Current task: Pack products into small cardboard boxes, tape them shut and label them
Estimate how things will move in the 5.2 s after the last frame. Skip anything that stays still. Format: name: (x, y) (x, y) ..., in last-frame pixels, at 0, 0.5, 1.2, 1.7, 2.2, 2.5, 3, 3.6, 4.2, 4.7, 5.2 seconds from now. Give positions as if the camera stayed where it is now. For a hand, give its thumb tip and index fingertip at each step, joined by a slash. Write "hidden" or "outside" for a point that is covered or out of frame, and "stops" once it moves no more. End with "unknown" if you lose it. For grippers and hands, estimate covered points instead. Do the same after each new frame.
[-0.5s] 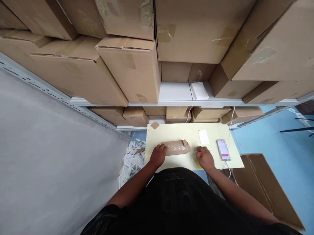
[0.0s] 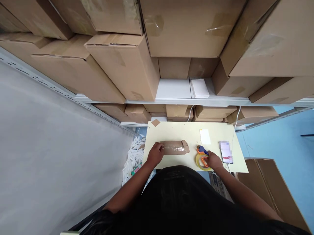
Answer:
orange and blue tape dispenser: (203, 157) (179, 144) (170, 148) (177, 147) (176, 149) (176, 147) (186, 144) (201, 143) (192, 146) (197, 147) (198, 150)
small narrow cardboard box: (175, 148) (173, 148) (170, 152) (171, 148) (172, 149) (173, 150) (175, 146) stops
left hand: (162, 148)/(164, 147) (163, 141)/(168, 148) (161, 146)/(163, 149) (157, 146)/(158, 150) (162, 152)/(162, 144) (173, 157)/(171, 140) (171, 153)/(170, 139) (171, 154)/(170, 139) (171, 154)/(170, 139) (168, 154)/(170, 139) (164, 155)/(159, 145)
right hand: (206, 157)/(206, 155) (186, 147)/(181, 135) (179, 152)/(171, 141) (185, 151)/(177, 141) (185, 151)/(178, 141) (184, 151)/(177, 140) (195, 148)/(186, 137) (208, 145)/(201, 137) (196, 149)/(191, 140) (201, 152)/(204, 143) (196, 158)/(197, 146)

